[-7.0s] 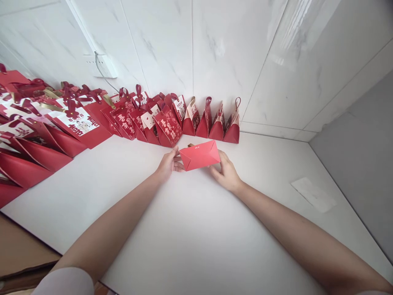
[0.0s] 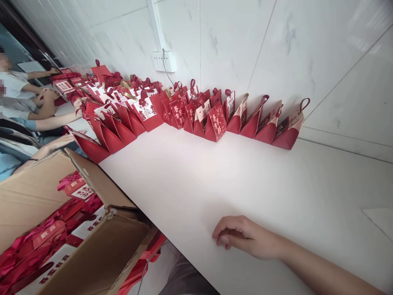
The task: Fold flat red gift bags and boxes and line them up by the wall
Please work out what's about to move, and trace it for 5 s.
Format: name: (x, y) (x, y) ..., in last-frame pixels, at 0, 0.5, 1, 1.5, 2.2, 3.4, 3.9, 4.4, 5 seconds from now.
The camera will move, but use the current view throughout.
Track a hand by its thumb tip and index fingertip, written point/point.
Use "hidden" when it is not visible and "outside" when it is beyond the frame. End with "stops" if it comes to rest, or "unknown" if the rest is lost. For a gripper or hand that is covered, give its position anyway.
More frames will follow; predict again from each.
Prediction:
red floral gift bag with gold Chinese characters: (216, 121) (216, 121) (216, 121) (212, 115) (250, 162) (247, 150) (246, 152) (244, 149) (248, 147)
right hand: (224, 239)/(218, 241) (230, 207)/(220, 201) (284, 124)/(289, 116) (269, 150)/(269, 136) (273, 158)/(284, 141) (259, 158)/(256, 149) (262, 162)/(255, 148) (264, 156)/(255, 145) (260, 162)/(251, 154)

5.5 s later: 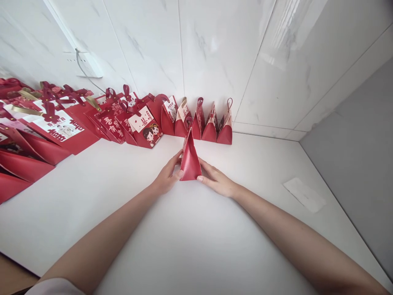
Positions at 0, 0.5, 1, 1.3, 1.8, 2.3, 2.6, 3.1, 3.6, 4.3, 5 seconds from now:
red floral gift bag with gold Chinese characters: (190, 157) (189, 155) (192, 158) (195, 160) (197, 162) (191, 164) (191, 162) (191, 160) (186, 159) (194, 159) (191, 157)
left hand: (184, 171)/(185, 152) (187, 173)/(178, 147) (190, 178)/(181, 148) (192, 181)/(185, 150) (191, 185)/(187, 152) (183, 173)/(188, 153) (183, 171)/(189, 155) (179, 165)/(189, 157) (167, 157)/(170, 157) (179, 162)/(182, 158) (174, 155)/(180, 156)
right hand: (197, 178)/(194, 155) (198, 177)/(205, 183) (202, 173)/(206, 182) (205, 173)/(212, 182) (207, 166)/(213, 175) (194, 178)/(202, 152) (196, 179)/(201, 151) (197, 176)/(200, 152) (205, 162)/(206, 165) (211, 157)/(209, 162) (205, 169)/(196, 153)

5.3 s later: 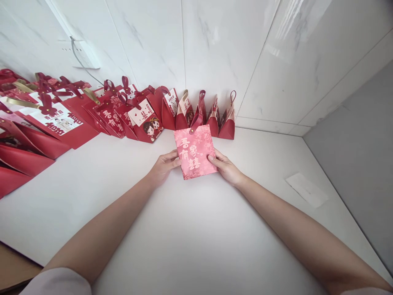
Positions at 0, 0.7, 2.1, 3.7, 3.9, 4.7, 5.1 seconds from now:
red floral gift bag with gold Chinese characters: (196, 152) (198, 149) (204, 158) (197, 156) (196, 155) (194, 162) (194, 157)
left hand: (183, 161)/(186, 152) (185, 159)/(186, 143) (186, 162)/(192, 159) (186, 159)/(188, 160) (188, 161)/(187, 162) (194, 179)/(189, 147) (196, 179)/(181, 143)
right hand: (209, 156)/(202, 146) (211, 155)/(205, 142) (217, 148)/(218, 154) (215, 151)/(209, 142) (212, 154)/(209, 141) (199, 176)/(202, 148) (202, 168)/(199, 154)

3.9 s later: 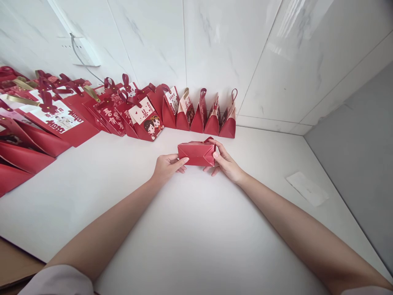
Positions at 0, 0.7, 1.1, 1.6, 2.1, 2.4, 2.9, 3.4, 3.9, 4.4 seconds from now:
red floral gift bag with gold Chinese characters: (196, 153) (195, 161) (194, 155) (191, 146) (192, 147) (190, 145) (184, 144) (199, 152) (186, 156) (187, 157)
left hand: (188, 159)/(188, 161) (195, 177)/(190, 145) (196, 177)/(182, 142) (191, 166)/(171, 134) (191, 167)/(173, 134) (192, 166)/(171, 134) (190, 165)/(170, 135) (178, 153)/(182, 150) (169, 149)/(176, 153) (163, 147)/(168, 139)
right hand: (212, 152)/(210, 140) (200, 174)/(203, 146) (203, 166)/(199, 152) (211, 160)/(215, 150) (211, 161)/(221, 157) (210, 162)/(214, 152) (205, 165)/(201, 146) (208, 158)/(221, 135) (203, 163)/(206, 169) (200, 169)/(196, 170)

